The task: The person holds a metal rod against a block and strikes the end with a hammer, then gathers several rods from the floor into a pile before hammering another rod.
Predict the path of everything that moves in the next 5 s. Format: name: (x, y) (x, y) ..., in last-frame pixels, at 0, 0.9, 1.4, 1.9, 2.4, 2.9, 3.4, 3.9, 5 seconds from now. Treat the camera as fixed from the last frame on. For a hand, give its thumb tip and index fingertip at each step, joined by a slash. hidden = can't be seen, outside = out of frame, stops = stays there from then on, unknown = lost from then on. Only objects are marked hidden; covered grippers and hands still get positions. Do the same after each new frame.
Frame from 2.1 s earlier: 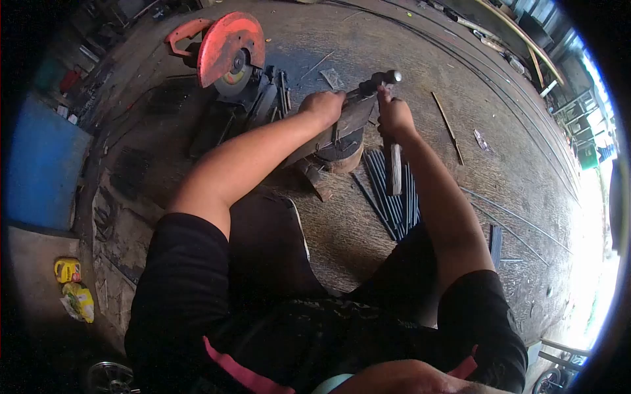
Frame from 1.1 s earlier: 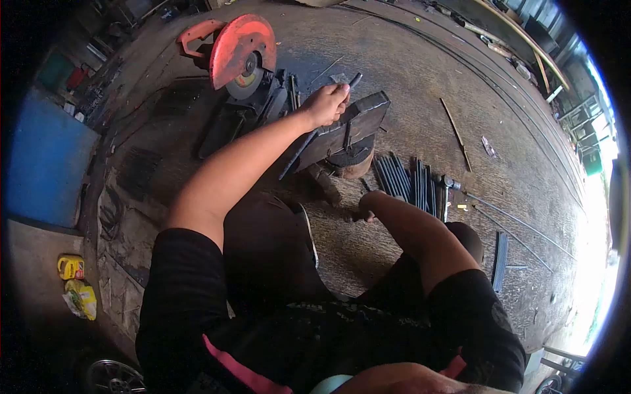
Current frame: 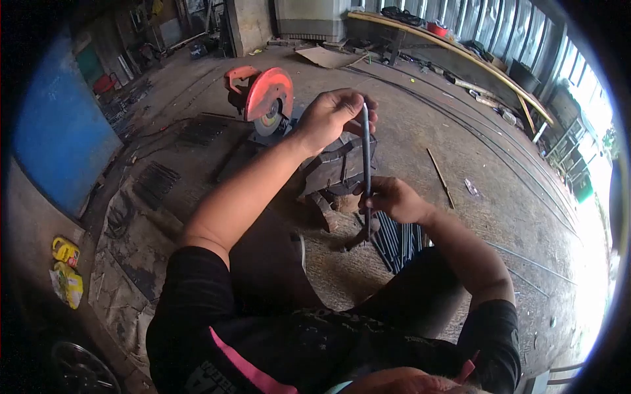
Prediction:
gray metal rod with flattened tip: (367, 167) (358, 158) (360, 161) (382, 158) (363, 167) (368, 163) (369, 169) (368, 167) (372, 177)
left hand: (356, 94)/(371, 107) (350, 107)/(363, 116) (349, 107)/(357, 109) (365, 142)/(368, 149) (377, 128)/(374, 127) (368, 119)/(381, 125) (371, 137)/(382, 137) (375, 139)/(381, 132) (373, 163)/(388, 147)
right hand: (368, 203)/(359, 194) (354, 195)/(360, 184) (366, 188)/(357, 174) (383, 157)/(374, 166) (357, 194)/(358, 190) (358, 196)/(361, 189) (358, 204)/(362, 194) (357, 203)/(358, 197) (357, 222)/(357, 202)

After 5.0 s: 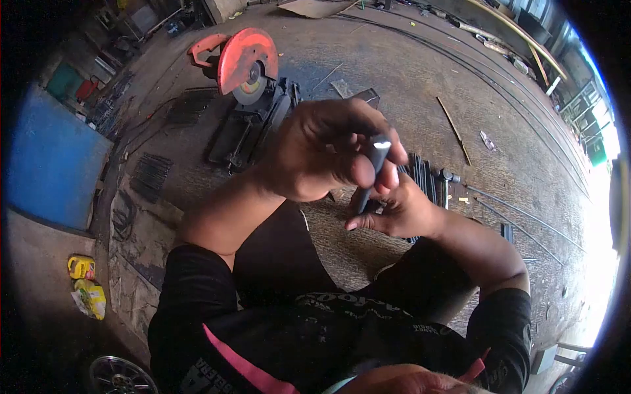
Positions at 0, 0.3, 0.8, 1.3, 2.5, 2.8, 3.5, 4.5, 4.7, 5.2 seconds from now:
gray metal rod with flattened tip: (370, 181) (372, 188) (364, 169) (362, 160) (352, 119) (336, 112) (367, 85) (372, 87) stops
left hand: (363, 187)/(391, 147) (364, 187)/(399, 158) (356, 112)/(392, 104) (344, 78)/(375, 80) (306, 104)/(321, 80) (300, 106)/(311, 97) (367, 175)/(366, 164) (276, 254)/(243, 263) (335, 181)/(208, 204) (376, 207)/(380, 190)
right hand: (354, 230)/(354, 202) (353, 240)/(350, 205) (352, 235)/(361, 211) (357, 224)/(364, 206) (380, 146)/(377, 143) (373, 127)/(369, 120) (372, 100)/(374, 98) (379, 103)/(380, 102) (378, 100)/(377, 98) (381, 103)/(382, 105)

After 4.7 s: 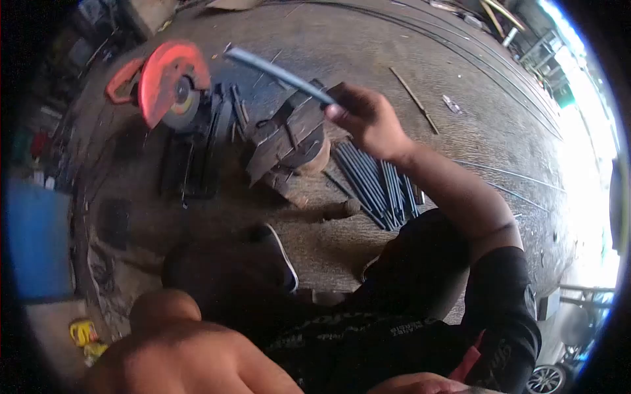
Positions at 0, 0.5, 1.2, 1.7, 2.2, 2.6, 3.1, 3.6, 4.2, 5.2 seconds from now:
ball-peen hammer with wooden handle: (341, 210) (332, 209) (319, 208) (313, 209) (304, 167) (258, 122) (258, 117) (342, 95) (362, 101) (347, 105)
gray metal rod with flattened tip: (312, 91) (312, 88) (318, 93) (318, 97) (331, 87) (287, 111) (256, 147) (252, 146) (268, 121) (268, 124)
right hand: (322, 108)/(321, 101) (326, 107)/(329, 107) (331, 112)/(333, 109) (332, 113)/(333, 108) (344, 104)/(345, 98) (304, 128)/(306, 125) (280, 107)/(274, 131) (337, 75)/(336, 79) (338, 70)/(345, 84) (322, 85)/(341, 85)

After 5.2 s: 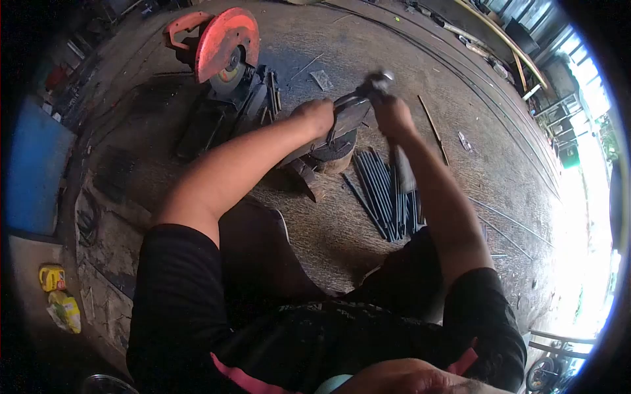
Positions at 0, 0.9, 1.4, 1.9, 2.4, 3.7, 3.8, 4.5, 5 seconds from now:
ball-peen hammer with wooden handle: (390, 118) (431, 72) (419, 95) (404, 107) (396, 118) (422, 66) (393, 98) (388, 121) (397, 105)
gray metal rod with flattened tip: (320, 113) (333, 134) (321, 114) (313, 100) (309, 109) (317, 112) stops
left hand: (328, 111)/(324, 113) (343, 134)/(335, 133) (335, 110)/(323, 112) (331, 97)/(321, 105) (329, 82)/(331, 102) (332, 107)/(323, 113) (333, 108)/(323, 113) (333, 101)/(323, 103) (332, 109)/(325, 109)
right hand: (377, 94)/(391, 99) (421, 33)/(421, 56) (406, 59)/(407, 79) (391, 74)/(394, 97) (375, 92)/(383, 113) (418, 35)/(415, 54) (377, 74)/(385, 80) (375, 87)/(385, 96) (383, 79)/(389, 86)

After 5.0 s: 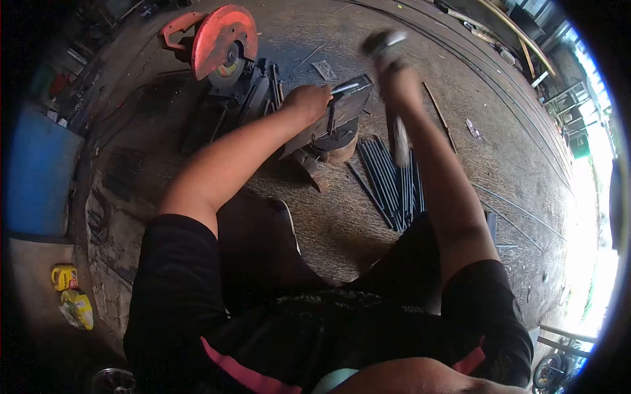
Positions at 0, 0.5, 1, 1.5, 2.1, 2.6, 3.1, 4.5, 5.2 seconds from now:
ball-peen hammer with wooden handle: (393, 91) (418, 61) (405, 71) (397, 94) (397, 93) (383, 105) (383, 112) (389, 90) (419, 66)
right hand: (376, 64)/(384, 72) (410, 21)/(408, 36) (393, 29)/(397, 54) (377, 61)/(387, 80) (380, 60)/(389, 82) (365, 78)/(375, 90) (367, 85)/(379, 99) (377, 60)/(384, 75) (409, 28)/(411, 49)

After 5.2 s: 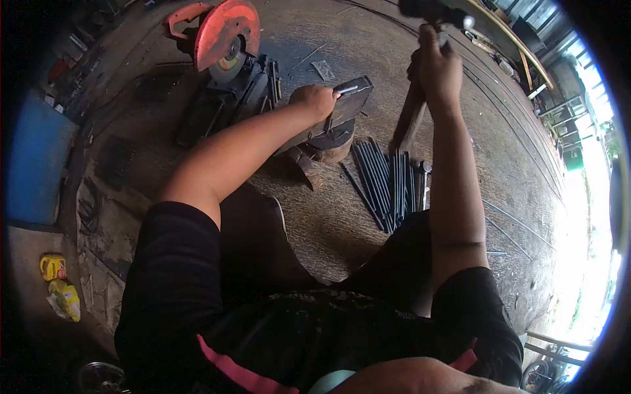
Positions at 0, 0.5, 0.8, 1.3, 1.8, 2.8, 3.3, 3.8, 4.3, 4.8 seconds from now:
ball-peen hammer with wooden handle: (422, 71) (399, 95) (394, 88) (425, 59) (406, 75) (388, 111) (384, 111) (403, 73) (411, 72) (395, 94)
right hand: (415, 33)/(415, 54) (388, 61)/(391, 83) (387, 59)/(392, 72) (432, 21)/(417, 43) (398, 36)/(401, 56) (373, 85)/(381, 104) (365, 84)/(378, 97) (400, 44)/(402, 58) (405, 32)/(403, 55) (380, 61)/(387, 81)

